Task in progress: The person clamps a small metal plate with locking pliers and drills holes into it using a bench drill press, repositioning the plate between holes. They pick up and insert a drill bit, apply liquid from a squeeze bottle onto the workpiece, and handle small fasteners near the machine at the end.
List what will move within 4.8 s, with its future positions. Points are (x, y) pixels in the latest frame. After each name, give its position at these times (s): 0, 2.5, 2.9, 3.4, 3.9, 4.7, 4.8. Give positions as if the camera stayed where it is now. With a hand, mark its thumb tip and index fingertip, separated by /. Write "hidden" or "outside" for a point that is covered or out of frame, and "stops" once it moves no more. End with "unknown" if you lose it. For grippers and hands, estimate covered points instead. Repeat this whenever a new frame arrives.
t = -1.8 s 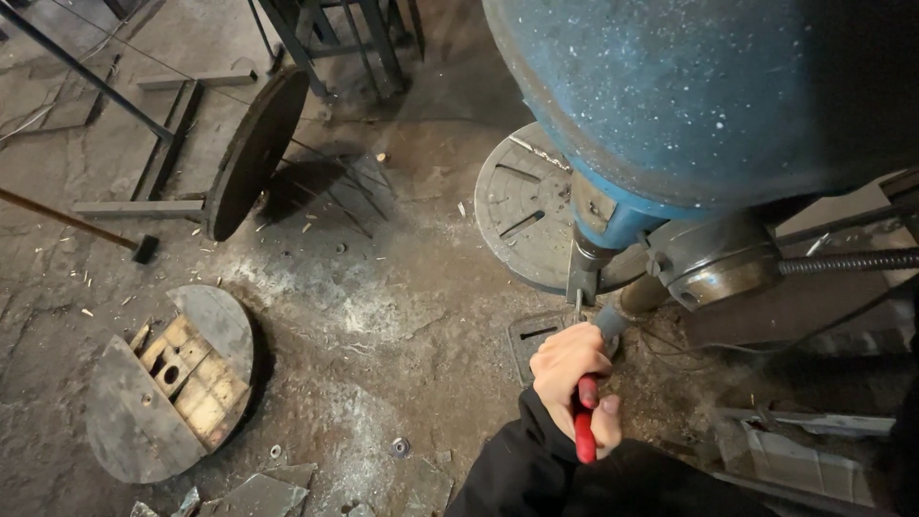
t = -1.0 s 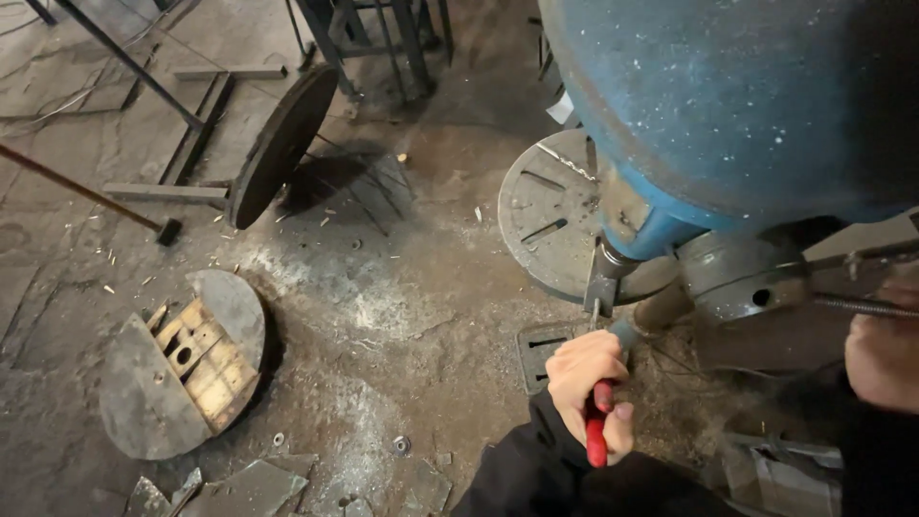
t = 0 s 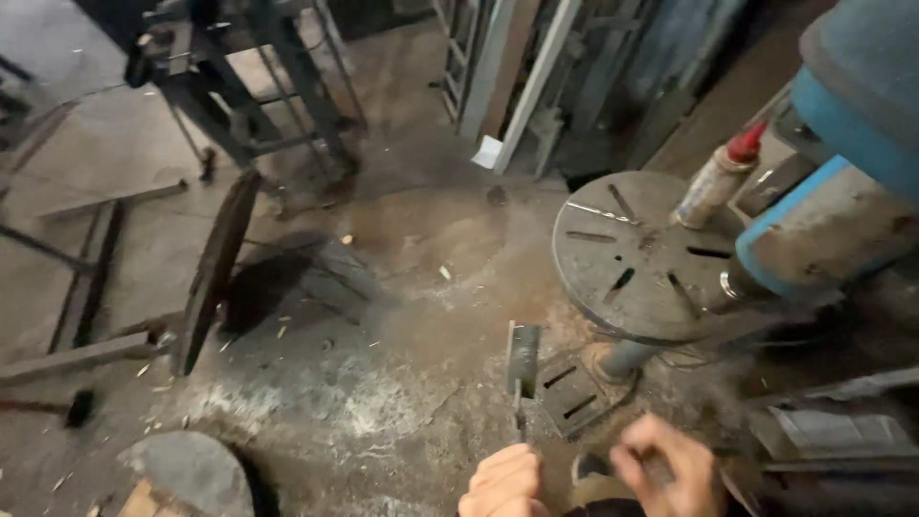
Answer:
red-handled locking pliers: (520, 452) (531, 426) (562, 440) (575, 441) (572, 435) stops
small rectangular metal plate: (523, 359) (573, 347) (592, 335) stops
squeeze bottle with red nozzle: (717, 181) (666, 439) (681, 414) (674, 397) (674, 396) (679, 400) (679, 401)
left hand: (548, 488)/outside (546, 483)/(515, 505) (592, 501)/(581, 481) (618, 502)/(605, 474) (612, 494)/(597, 472) stops
right hand: (620, 455)/(624, 451) (651, 488)/(700, 418) (667, 452)/(705, 394) (666, 435)/(696, 376) (670, 439)/(697, 374) (682, 442)/(703, 375) (683, 441)/(705, 376)

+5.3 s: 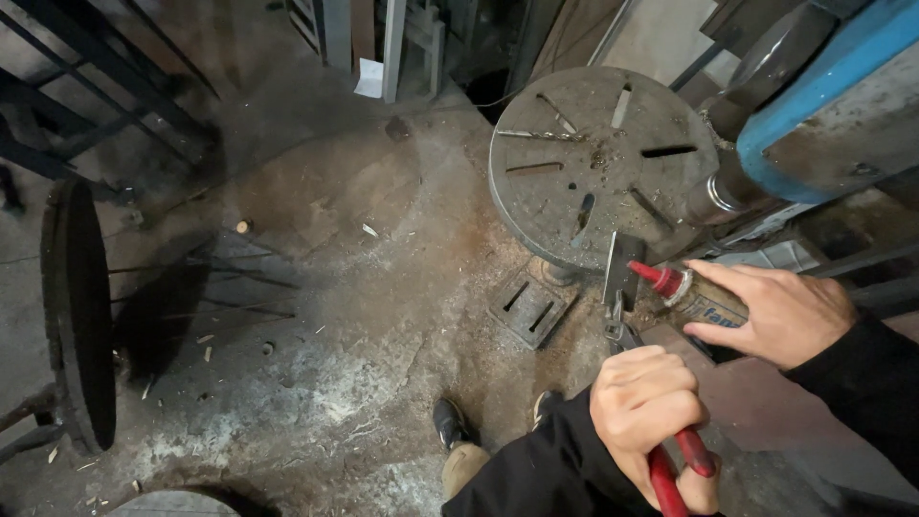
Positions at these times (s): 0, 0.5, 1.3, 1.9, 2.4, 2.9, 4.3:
red-handled locking pliers: (643, 402) (643, 402) (640, 400) (641, 395) (640, 390) (650, 394) (885, 376)
small rectangular metal plate: (625, 270) (622, 270) (620, 270) (624, 264) (621, 268) (647, 269) (806, 218)
squeeze bottle with red nozzle: (698, 297) (697, 296) (695, 295) (685, 232) (614, 113) (618, 119) hidden
left hand: (718, 459)/(690, 439) (713, 455)/(690, 436) (711, 453)/(687, 434) (719, 447)/(688, 423) (706, 443)/(684, 418) (717, 443)/(689, 420) outside
right hand: (701, 332)/(700, 261) (703, 331)/(698, 261) (702, 330)/(700, 259) (654, 276)/(698, 180) (590, 122)/(628, 80) (726, 285)/(709, 257) (798, 288)/(783, 274)

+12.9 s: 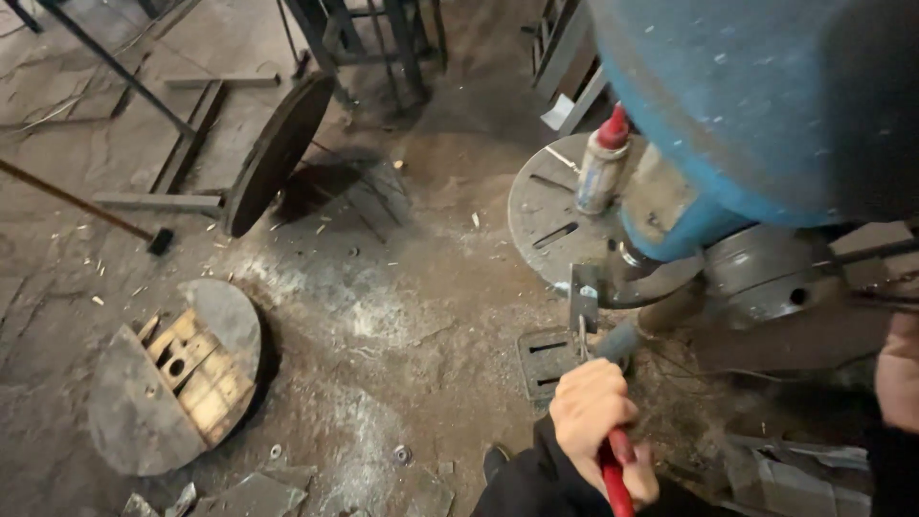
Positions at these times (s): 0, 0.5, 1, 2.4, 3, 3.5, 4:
red-handled locking pliers: (597, 414) (581, 460) (577, 469) (517, 487) (523, 491) (560, 516) (593, 474)
small rectangular metal plate: (584, 297) (548, 332) (569, 349) (632, 402) (625, 410) (634, 432) (646, 370)
left hand: (647, 453)/(630, 433) (648, 514)/(628, 499) outside outside outside outside outside

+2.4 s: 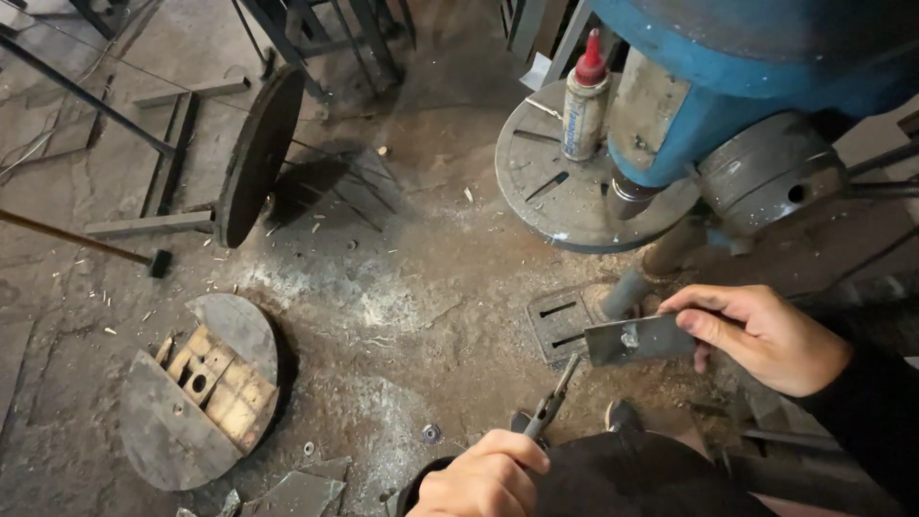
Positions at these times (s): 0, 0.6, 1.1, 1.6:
red-handled locking pliers: (531, 431) (536, 431) (573, 446) (604, 406)
small rectangular metal plate: (640, 339) (635, 348) (642, 362) (643, 296)
left hand: (501, 491)/outside (492, 509)/outside outside (647, 471)/(622, 459)
right hand: (684, 325)/(660, 320) (666, 321)/(645, 326) (650, 320)/(637, 335) (699, 269)/(672, 265)

